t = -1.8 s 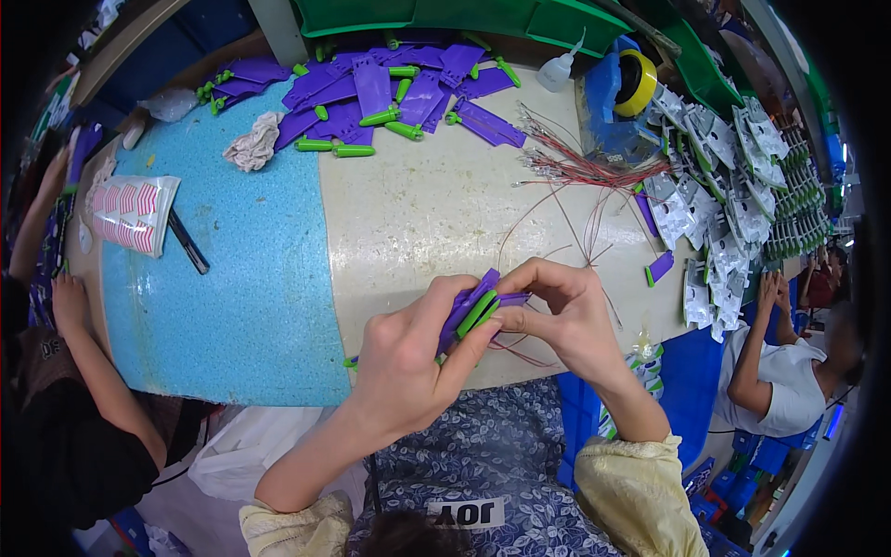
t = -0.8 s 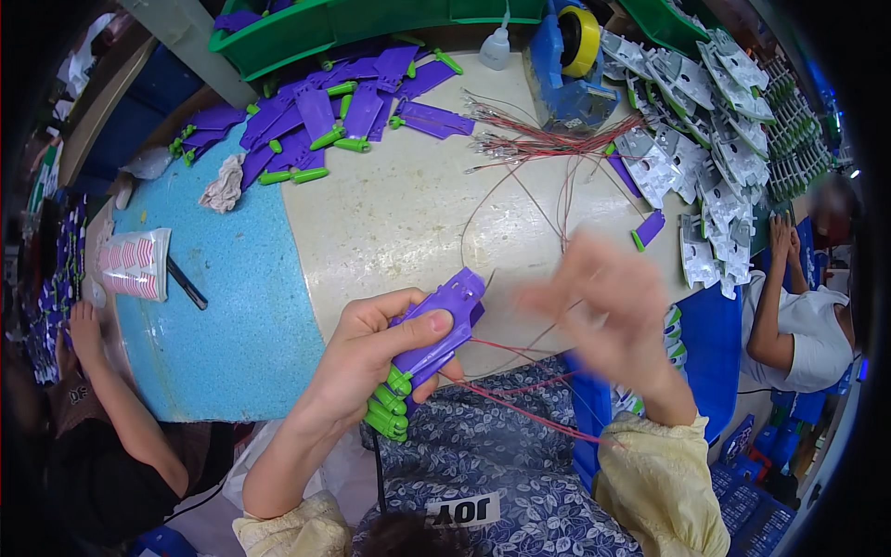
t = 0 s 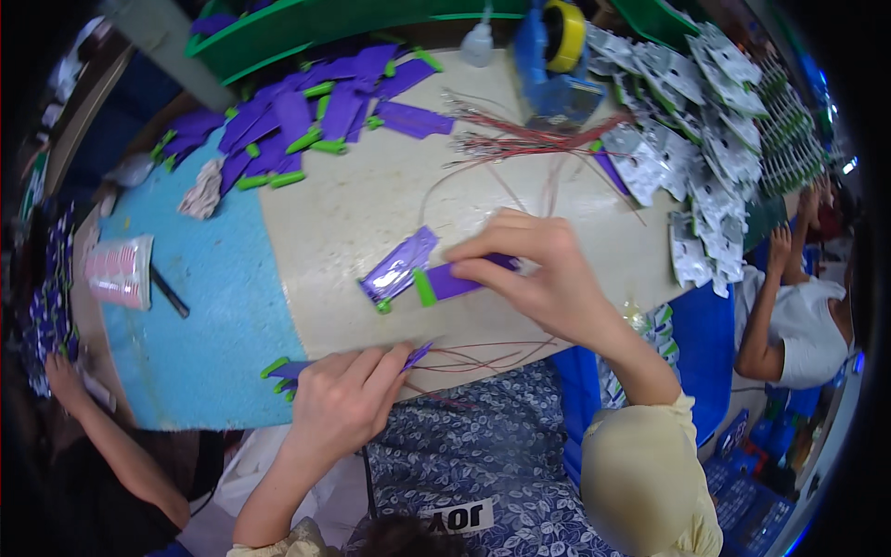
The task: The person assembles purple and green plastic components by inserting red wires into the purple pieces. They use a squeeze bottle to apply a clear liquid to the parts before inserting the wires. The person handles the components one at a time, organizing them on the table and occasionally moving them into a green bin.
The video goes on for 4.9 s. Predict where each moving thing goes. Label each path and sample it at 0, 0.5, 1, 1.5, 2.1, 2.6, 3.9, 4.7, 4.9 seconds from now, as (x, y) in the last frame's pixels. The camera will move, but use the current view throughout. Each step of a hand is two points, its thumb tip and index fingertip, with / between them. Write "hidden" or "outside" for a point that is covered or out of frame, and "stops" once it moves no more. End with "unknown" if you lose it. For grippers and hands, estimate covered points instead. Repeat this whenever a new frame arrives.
stack of wired purple and green pieces: (327, 372) (322, 371) (351, 342) (392, 338) (319, 328) (370, 276) (333, 264) (353, 252) (353, 252)
purple piece with green tip: (457, 278) (412, 280) (414, 311) (396, 317) hidden hidden hidden hidden hidden
purple piece with green tip: (414, 120) (414, 120) (414, 120) (414, 120) (395, 136) hidden hidden hidden hidden
purple piece with green tip: (610, 170) (610, 170) (610, 170) (610, 170) (610, 170) (610, 164) (458, 235) (422, 300) (424, 297)
left hand: (399, 377)/(401, 351) (374, 346)/(367, 321) (379, 325)/(366, 288) (406, 320)/(414, 331) (358, 323)/(347, 310) (413, 282)/(401, 263) (409, 250)/(394, 207) (435, 293)/(437, 297) (430, 284)/(432, 289)
right hand: (463, 273)/(457, 260) (417, 300)/(411, 268) (449, 323)/(451, 289) (525, 248)/(541, 239) (403, 157)/(409, 112) (606, 201)/(611, 183) (444, 259)/(474, 218) (531, 286)/(534, 272) (523, 308)/(527, 300)

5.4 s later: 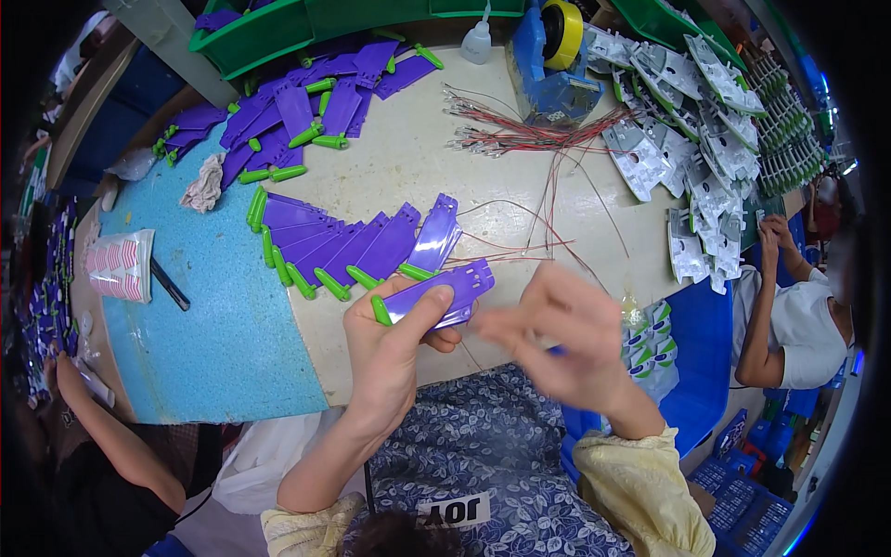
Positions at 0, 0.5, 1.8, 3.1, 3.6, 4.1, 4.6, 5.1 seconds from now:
stack of wired purple and green pieces: (348, 248) (348, 248) (348, 248) (343, 309) (350, 295) (354, 298) (367, 295) (367, 295)
translucent squeeze bottle: (476, 43) (476, 43) (476, 43) (476, 43) (476, 43) (476, 43) (485, 48) (448, 171)
purple piece with green tip: (434, 294) (487, 298) (472, 311) (254, 244) stops
purple piece with green tip: hidden hidden hidden hidden hidden hidden (215, 272) (288, 270)
left hand: (444, 286)/(445, 285) (488, 319)/(471, 296) (467, 303)/(478, 317) (328, 339)/(300, 297) (326, 336)/(300, 295) (317, 337)/(290, 298) (205, 270)/(221, 248) (291, 278)/(295, 261)
right hand: (491, 332)/(492, 320) (509, 294)/(508, 267) (509, 341)/(509, 331) (364, 305)/(307, 275) (369, 301)/(318, 269) (336, 270)/(312, 251) (471, 71)/(525, 42) (428, 199)/(426, 168)

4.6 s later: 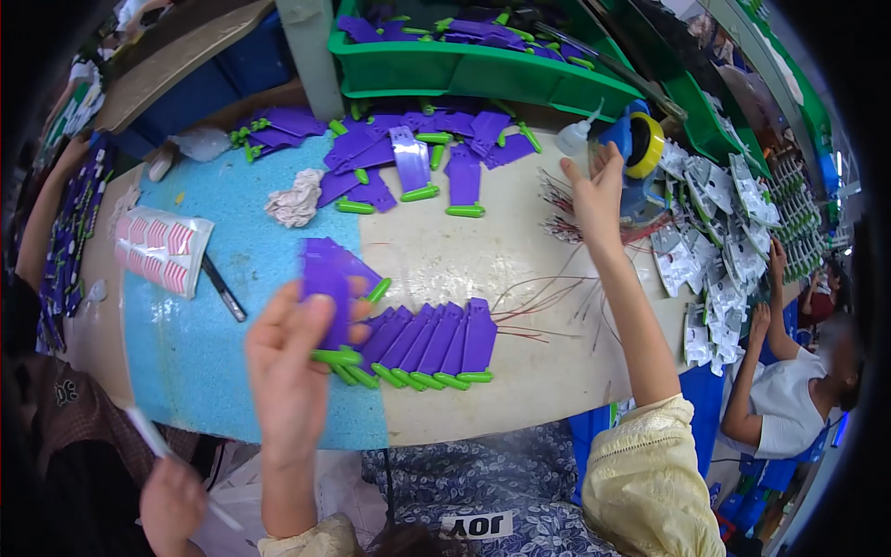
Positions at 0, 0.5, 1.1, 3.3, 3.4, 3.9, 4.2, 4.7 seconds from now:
translucent squeeze bottle: (575, 139) (568, 264) (584, 365) (599, 181) (588, 163) (581, 142) stops
crumpled white rag: (295, 199) (295, 199) (295, 199) (295, 199) (295, 199) (295, 199) (283, 288) (302, 167)
purple piece with green tip: (327, 299) (407, 316) (436, 344) (412, 334) (404, 334) (307, 336) (296, 345) (346, 342)
left hand: (320, 295)/(335, 275) (413, 325)/(412, 308) (450, 345)/(448, 331) (404, 333)/(415, 319) (401, 335)/(411, 320) (300, 331)/(309, 322) (295, 337)/(303, 322) (358, 346)/(353, 330)
right hand: (563, 159)/(609, 142) (553, 285)/(547, 255) (540, 382)/(567, 341) (604, 199)/(603, 185) (596, 175)/(601, 160) (345, 203)/(321, 176) (305, 290)/(283, 274) (369, 313)/(338, 266)

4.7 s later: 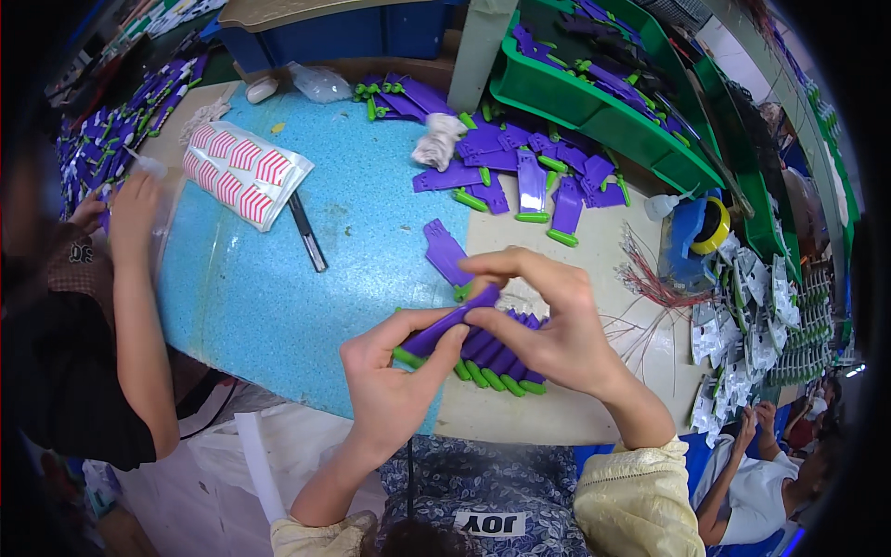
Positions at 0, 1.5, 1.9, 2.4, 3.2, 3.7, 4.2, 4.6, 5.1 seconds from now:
purple piece with green tip: (448, 324) (592, 387) (562, 369) (559, 388) (563, 375) (570, 374) (569, 369) (579, 375) (551, 359)
left hand: (453, 331)/(451, 314) (569, 392)/(583, 376) (574, 382)/(544, 319) (589, 429)/(557, 336) (582, 427)/(557, 343) (586, 422)/(564, 338) (588, 408)/(558, 328) (577, 378)/(576, 360) (558, 359)/(546, 354)
right hand: (482, 304)/(476, 252) (583, 395)/(631, 355) (577, 393)/(588, 366) (581, 438)/(596, 383) (593, 406)/(592, 387) (587, 408)/(583, 373) (592, 396)/(617, 376) (614, 385)/(642, 358) (669, 361)/(684, 350)

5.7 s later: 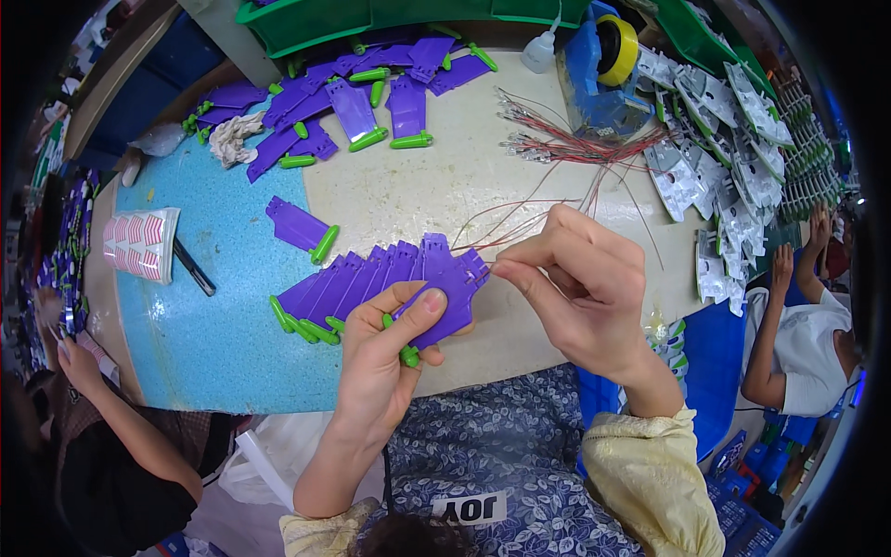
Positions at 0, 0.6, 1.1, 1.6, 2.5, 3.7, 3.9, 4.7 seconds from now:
stack of wired purple and green pieces: (362, 281) (362, 281) (371, 293) (382, 332) (349, 288) (131, 54) (151, 34) (145, 23)
purple piece with green tip: (301, 227) (301, 227) (301, 227) (301, 227) (301, 227) (301, 227) (301, 227) (421, 267)
purple piece with green tip: (443, 304) (448, 305) (467, 266) hidden hidden hidden hidden hidden
left hand: (431, 293)/(440, 286) (462, 312)/(442, 292) (324, 330)/(285, 289) (393, 367)/(358, 319) (460, 344)/(326, 251) (113, 33)/(112, 43) (133, 22)/(114, 40) (387, 206)/(411, 196)
right hand: (511, 272)/(514, 262) (554, 267)/(570, 220) (483, 258)/(452, 217) (429, 333)/(378, 286) (407, 346)/(364, 258) (403, 237)/(398, 206) (330, 232)/(331, 197) (571, 176)/(573, 163)

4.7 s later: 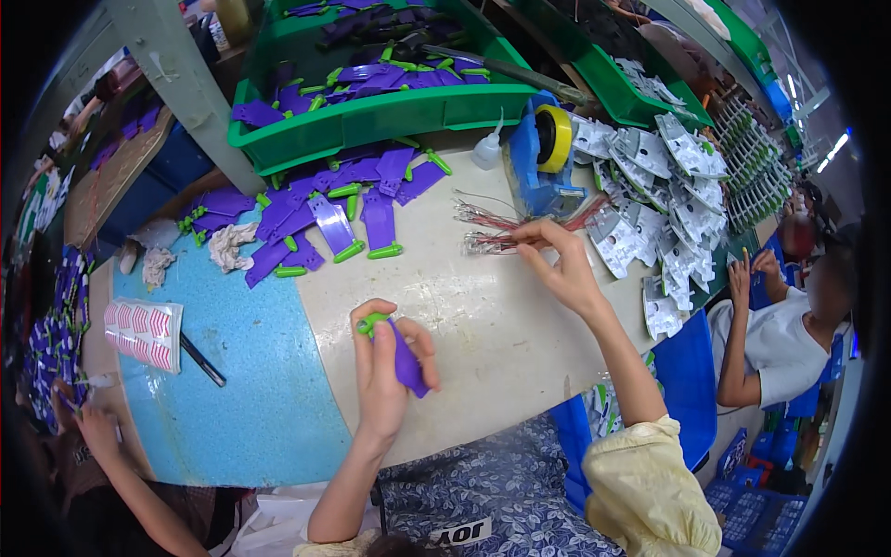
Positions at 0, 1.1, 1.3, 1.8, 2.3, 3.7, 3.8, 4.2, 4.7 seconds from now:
pile of loose purple and green pieces: (338, 206) (337, 242) (337, 273) (325, 266) stops
handful of purple and green pieces: hidden hidden hidden (336, 295) (339, 346) (358, 323) (436, 341) (350, 320) (360, 325)
handful of purple and green pieces: hidden hidden hidden (368, 244) (445, 286) (472, 292) (456, 235) (433, 334) (446, 337)
left hand: (369, 317)/(386, 305) (333, 276)/(311, 239) (324, 313)/(308, 285) (379, 288)/(335, 252) (338, 310)/(382, 315) (404, 321)/(393, 316) (437, 349)/(438, 305) (377, 295)/(383, 283) (395, 301)/(407, 305)
right hand: (515, 261)/(516, 247) (366, 225)/(388, 213) (378, 244)/(395, 222) (366, 263)/(365, 249) (410, 331)/(408, 289) (459, 298)/(450, 250) (458, 252)/(460, 223) (434, 322)/(423, 296) (431, 363)/(430, 313)

